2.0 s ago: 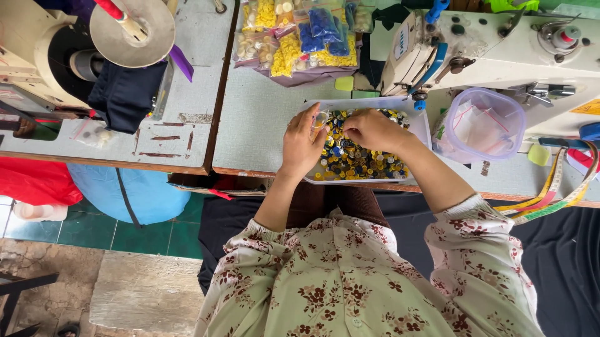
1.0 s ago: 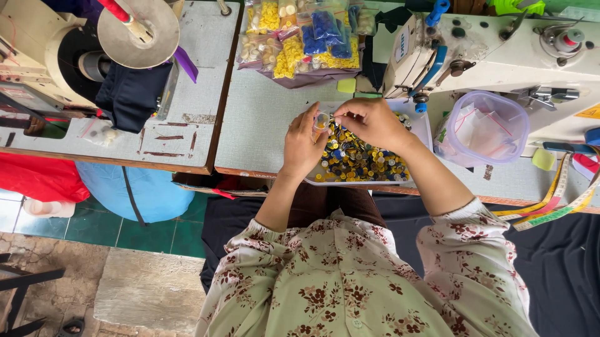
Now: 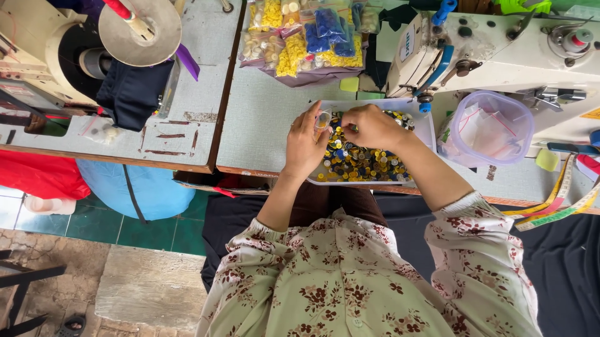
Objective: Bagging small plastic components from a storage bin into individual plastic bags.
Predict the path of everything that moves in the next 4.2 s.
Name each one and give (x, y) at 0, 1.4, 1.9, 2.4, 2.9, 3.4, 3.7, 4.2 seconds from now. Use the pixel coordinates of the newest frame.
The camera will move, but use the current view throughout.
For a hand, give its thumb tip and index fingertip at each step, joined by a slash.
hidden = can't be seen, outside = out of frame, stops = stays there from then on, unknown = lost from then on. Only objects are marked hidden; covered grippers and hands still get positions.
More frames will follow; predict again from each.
right hand: (346, 128)/(345, 132) (343, 129)/(340, 129) (334, 115)/(328, 115) (345, 115)/(337, 116) (364, 138)/(355, 136) (328, 135)/(328, 130) (331, 129)/(326, 132) (344, 113)/(336, 108)

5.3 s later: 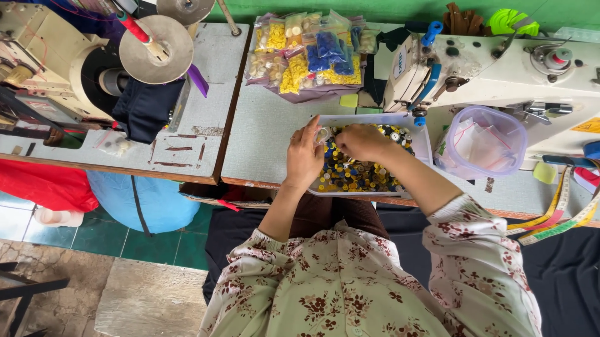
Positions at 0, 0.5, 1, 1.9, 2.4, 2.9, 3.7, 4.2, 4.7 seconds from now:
left hand: (319, 141)/(318, 116) (330, 145)/(323, 119) (329, 146)/(324, 120) (318, 141)/(311, 114) (328, 144)/(320, 116) stops
right hand: (342, 149)/(342, 151) (356, 139)/(351, 136) (356, 144)/(352, 139) (339, 134)/(336, 138) (346, 141)/(340, 138) (348, 136)/(341, 135) (338, 148)/(339, 148) (337, 148)/(338, 149) (342, 144)/(338, 144)

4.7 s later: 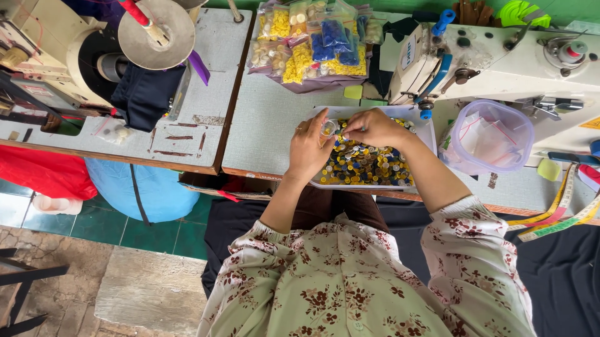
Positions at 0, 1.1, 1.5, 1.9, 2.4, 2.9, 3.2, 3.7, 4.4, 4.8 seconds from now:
right hand: (346, 135)/(341, 135) (352, 126)/(353, 129) (357, 138)/(351, 139) (351, 138)/(350, 140) (332, 125)/(324, 126) (366, 152)/(360, 153) (356, 123)/(348, 122) (344, 139)/(341, 140) (349, 128)/(347, 124) (340, 115)/(335, 113)

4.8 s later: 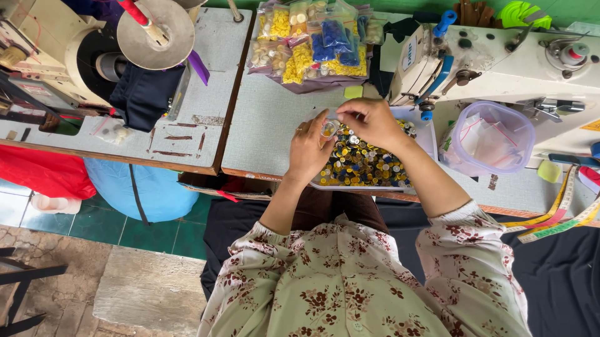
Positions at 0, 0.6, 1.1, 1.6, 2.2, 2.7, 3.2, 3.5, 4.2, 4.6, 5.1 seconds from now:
right hand: (340, 114)/(335, 113) (350, 130)/(351, 131) (347, 151)/(344, 150) (337, 126)/(333, 127) (366, 134)/(358, 136) (357, 162)/(342, 154) (361, 156)/(351, 152) (356, 158)/(353, 161) (353, 158)/(354, 159) (356, 140)/(352, 142) (331, 134)/(323, 134)

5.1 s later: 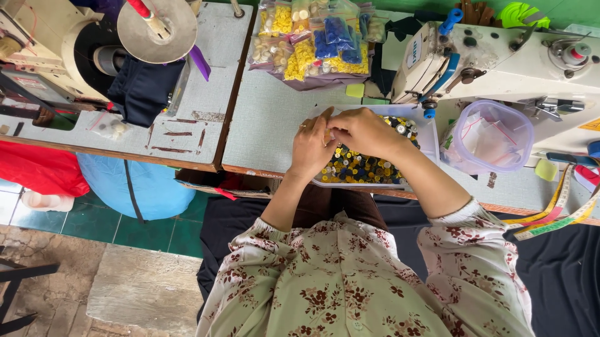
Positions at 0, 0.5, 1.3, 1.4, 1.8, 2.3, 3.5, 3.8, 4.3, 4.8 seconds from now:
right hand: (335, 131)/(326, 131) (341, 169)/(334, 165) (336, 171)/(331, 164) (336, 167)/(333, 163) (348, 134)/(342, 136) (375, 124)/(367, 126) (364, 129)/(359, 124) (367, 133)/(360, 129) (346, 121)/(339, 121) (370, 139)/(367, 139)

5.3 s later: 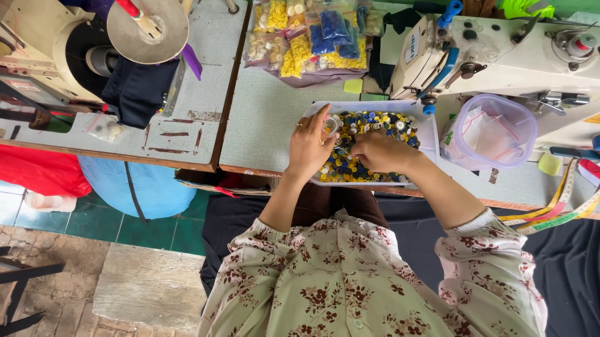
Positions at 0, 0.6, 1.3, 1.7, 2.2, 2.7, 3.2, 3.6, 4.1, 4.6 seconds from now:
right hand: (359, 154)/(352, 158) (358, 162)/(355, 155) (356, 157)/(351, 155) (360, 142)/(356, 142) (336, 131)/(334, 134) (359, 158)/(356, 157) (358, 153)/(359, 156) (362, 157)/(362, 162) (361, 162)/(360, 160) (362, 165)/(362, 165)

